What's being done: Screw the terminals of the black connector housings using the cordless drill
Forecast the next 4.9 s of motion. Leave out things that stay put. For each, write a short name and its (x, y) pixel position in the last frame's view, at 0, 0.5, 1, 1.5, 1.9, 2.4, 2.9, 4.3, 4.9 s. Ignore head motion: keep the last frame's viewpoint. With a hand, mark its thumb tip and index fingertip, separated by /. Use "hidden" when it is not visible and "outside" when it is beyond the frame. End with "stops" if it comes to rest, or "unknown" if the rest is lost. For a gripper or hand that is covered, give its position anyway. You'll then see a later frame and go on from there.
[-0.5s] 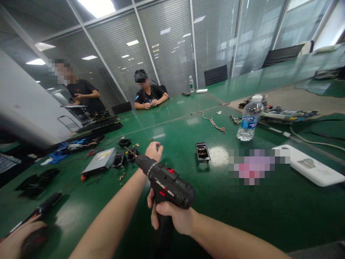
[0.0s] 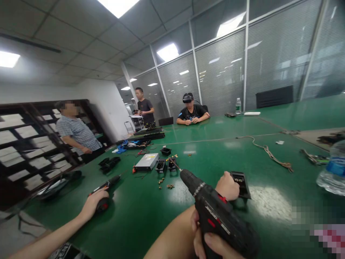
black cordless drill with red switch: (218, 216) (207, 220) (187, 199) (190, 201) (190, 200) (189, 203) (186, 205) (174, 208) (173, 208)
black connector housing with brass terminals: (239, 186) (196, 185) (159, 183) (161, 182) (161, 182) (160, 182) (161, 183) stops
right hand: (207, 233)/(194, 228) (195, 233)/(190, 226) (179, 213)/(179, 211) (183, 215)/(182, 211) (184, 214)/(182, 212) (182, 218)/(181, 216) (181, 221)/(182, 223) (177, 223)/(176, 224) (177, 223)/(175, 223)

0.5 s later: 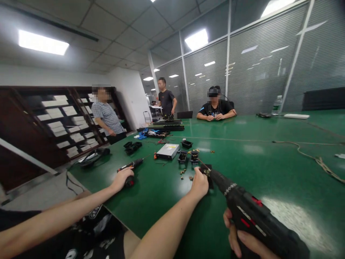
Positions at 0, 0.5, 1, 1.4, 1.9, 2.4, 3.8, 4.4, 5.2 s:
black cordless drill with red switch: (252, 217) (219, 191) (222, 193) (222, 193) (219, 195) (216, 196) (203, 196) stops
black connector housing with brass terminals: (231, 179) (188, 170) (190, 169) (191, 169) (190, 169) (191, 170) (195, 169) stops
right hand: (238, 227)/(227, 218) (210, 203)/(209, 200) (213, 205)/(212, 202) (214, 205)/(211, 202) (210, 208)/(209, 205) (209, 210)/(210, 212) (206, 211)/(205, 211) stops

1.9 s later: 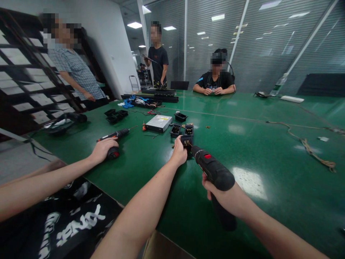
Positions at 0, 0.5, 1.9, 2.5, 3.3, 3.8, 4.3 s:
black cordless drill with red switch: (213, 171) (210, 173) (197, 172) stops
right hand: (203, 183)/(201, 181) (202, 185)/(202, 187) (200, 187)/(199, 187) (200, 187)/(199, 187) (201, 187)/(200, 188) stops

